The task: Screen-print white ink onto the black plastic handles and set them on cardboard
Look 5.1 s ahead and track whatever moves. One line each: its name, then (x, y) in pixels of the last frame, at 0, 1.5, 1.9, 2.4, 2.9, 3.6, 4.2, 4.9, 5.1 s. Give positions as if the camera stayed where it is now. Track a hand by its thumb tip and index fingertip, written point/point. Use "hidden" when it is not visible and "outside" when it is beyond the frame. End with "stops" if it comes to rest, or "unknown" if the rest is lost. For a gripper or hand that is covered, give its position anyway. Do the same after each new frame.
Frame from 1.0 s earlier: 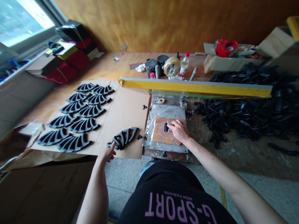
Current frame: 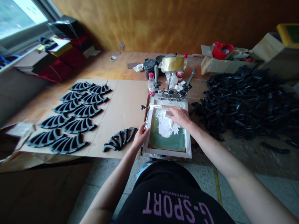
hinged screen-printing frame with yellow edge: (168, 129) (179, 92) stops
fan-shaped bunch of black handles: (124, 138) (124, 138) (124, 138) (113, 141) (109, 146) (110, 133) stops
black plastic handle: (110, 147) (110, 147) (110, 147) (103, 152) (103, 153) (98, 138) stops
black plastic handle: hidden (168, 127) (129, 142) (130, 129) (133, 126) stops
left hand: (150, 129)/(147, 123) (145, 108)/(152, 109) (132, 140)/(137, 143) (108, 148)/(113, 155) (108, 149)/(113, 155) (105, 136)/(107, 142) (107, 134)/(105, 142) (106, 136)/(105, 144) (105, 139)/(103, 142)
right hand: (169, 116)/(169, 113) (174, 128)/(176, 129) (137, 146)/(137, 146) (118, 140)/(124, 137) (122, 134)/(127, 131) (117, 133)/(122, 130) stops

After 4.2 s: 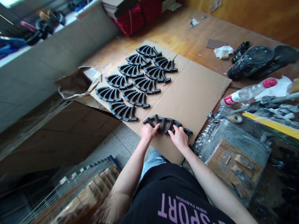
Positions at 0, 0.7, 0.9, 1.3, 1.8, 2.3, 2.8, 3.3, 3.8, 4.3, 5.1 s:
fan-shaped bunch of black handles: (162, 123) (162, 123) (162, 123) (162, 123) (163, 122) (163, 112) (190, 65) (187, 63) (189, 63) (190, 63) (191, 67)
black plastic handle: (149, 122) (150, 122) (150, 122) (149, 123) (150, 123) (151, 111) hidden hidden hidden hidden hidden
left hand: (159, 124)/(151, 128) (157, 125)/(151, 130) (157, 128)/(152, 128) (157, 127)/(156, 127) (170, 136)/(167, 126) (168, 123)/(167, 116) (194, 77)/(193, 73) (191, 72)/(189, 66) (189, 72)/(187, 67) (191, 73)/(188, 68) (183, 95)/(184, 85)
right hand: (170, 131)/(174, 126) (169, 131)/(173, 125) (170, 132)/(173, 126) (170, 132)/(172, 126) (172, 133)/(173, 126) (172, 130)/(173, 124) (165, 132)/(166, 121) (167, 123)/(168, 119) (166, 126)/(166, 120) (166, 126)/(166, 120) unknown

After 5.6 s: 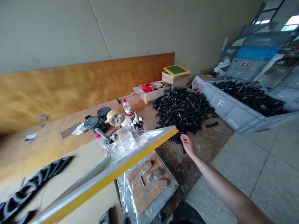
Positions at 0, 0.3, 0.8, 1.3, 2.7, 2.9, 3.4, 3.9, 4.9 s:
hinged screen-printing frame with yellow edge: (121, 159) (121, 159) (121, 159) (133, 144) (148, 174) (149, 175) (141, 129) (135, 133) (139, 136)
ink-covered squeegee: (125, 136) (125, 136) (125, 136) (125, 136) (150, 188) (136, 163) (130, 146) (125, 131) (125, 131)
black plastic handle: hidden (182, 135) (163, 158) (145, 177) hidden hidden (148, 173) hidden hidden
black plastic handle: hidden hidden hidden hidden hidden hidden hidden (169, 149) (147, 175)
right hand: (181, 138)/(179, 135) (184, 136)/(179, 131) (163, 161)/(161, 158) (145, 180)/(142, 178) (153, 181)/(149, 186) (141, 167)/(131, 162) (153, 168)/(155, 165) (169, 151)/(166, 151) (154, 167)/(150, 165)

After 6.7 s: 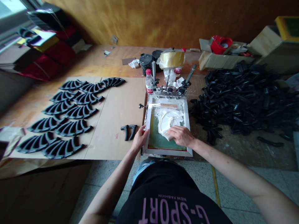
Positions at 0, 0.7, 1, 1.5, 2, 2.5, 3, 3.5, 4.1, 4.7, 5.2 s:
hinged screen-printing frame with yellow edge: (167, 126) (188, 90) (178, 91) (178, 91) (186, 89) (168, 127) (168, 127) (171, 128) (179, 91) stops
ink-covered squeegee: (168, 134) (175, 78) (175, 78) (175, 78) (175, 78) (171, 107) (169, 125) (173, 105) (178, 78) stops
black plastic handle: hidden (170, 126) (153, 132) (121, 133) (122, 134) stops
black plastic handle: hidden hidden hidden (210, 116) (169, 126) hidden hidden hidden (165, 125) (113, 139) (114, 139)
black plastic handle: hidden hidden hidden hidden hidden hidden hidden hidden hidden (212, 111) (173, 128)
left hand: (149, 130)/(147, 126) (135, 93)/(144, 92) (158, 132)/(161, 136) (127, 132)/(123, 139) (130, 85)/(140, 94) (149, 130)/(145, 123) (149, 130)/(147, 126) (142, 122)/(145, 119) (164, 128)/(168, 132) (121, 141)/(118, 148) (130, 98)/(137, 102)
right hand: (171, 133)/(167, 134) (177, 123)/(180, 123) (165, 135)/(165, 137) (209, 110)/(205, 117) (172, 131)/(165, 128) (179, 109)/(180, 98) (175, 128)/(172, 130) (178, 99)/(180, 87) (167, 129)/(169, 128) (207, 111)/(206, 114) (178, 124)/(173, 122)

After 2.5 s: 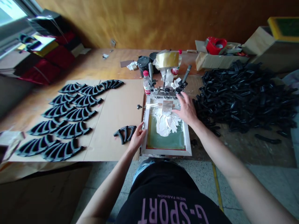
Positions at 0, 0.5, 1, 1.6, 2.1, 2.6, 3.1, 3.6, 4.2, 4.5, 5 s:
hinged screen-printing frame with yellow edge: (166, 127) (166, 127) (168, 128) (174, 91) (174, 91) (174, 91) (167, 128) (165, 126) (166, 128) (177, 112) (176, 89)
ink-covered squeegee: (167, 107) (166, 124) (170, 104) (173, 78) (173, 78) (173, 78) (173, 78) (166, 121) (167, 110) (171, 78) (171, 78)
black plastic handle: hidden hidden hidden (163, 125) (112, 140) (113, 140) stops
black plastic handle: hidden hidden hidden hidden (208, 110) (170, 127) hidden hidden hidden (168, 129) (152, 133)
left hand: (147, 130)/(144, 124) (147, 130)/(145, 126) (140, 122)/(143, 120) (161, 127)/(165, 131) (120, 142)/(117, 149) (127, 99)/(135, 102) (141, 126)/(144, 123) (146, 131)/(145, 126) (145, 129)/(144, 124) (129, 102)/(140, 102) (153, 133)/(158, 136)
right hand: (176, 108)/(177, 98) (172, 128)/(170, 129) (175, 99)/(177, 87) (165, 129)/(167, 128) (204, 111)/(203, 113) (175, 123)/(171, 122) unknown

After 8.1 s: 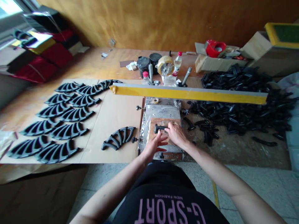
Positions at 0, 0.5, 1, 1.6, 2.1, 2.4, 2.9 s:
black plastic handle: (125, 135) (125, 135) (125, 135) (126, 131) (116, 110) (122, 96) (111, 90)
black plastic handle: (120, 137) (120, 137) (120, 137) (117, 134) (103, 110) (111, 93) (101, 88)
black plastic handle: (114, 140) (114, 140) (114, 140) (108, 138) (93, 110) (103, 92) (93, 86)
black plastic handle: (109, 146) (109, 146) (109, 142) (103, 141) (95, 114) (106, 94) (93, 90)
black plastic handle: (161, 128) (103, 155) (104, 146) (101, 148) (96, 119) (107, 97) (95, 96)
black plastic handle: (189, 124) (188, 122) (168, 126) (166, 128) (166, 128) hidden hidden
left hand: (158, 128)/(163, 131) (107, 148)/(113, 153) (114, 144)/(109, 144) (125, 143)/(121, 138) (115, 121)/(115, 118) (120, 104)/(120, 101) (110, 99)/(109, 96)
right hand: (164, 131)/(166, 131) (190, 123)/(189, 121) (173, 127)/(169, 126) (128, 138)/(127, 139) (115, 120)/(118, 118) (120, 104)/(124, 102) (109, 98)/(112, 97)

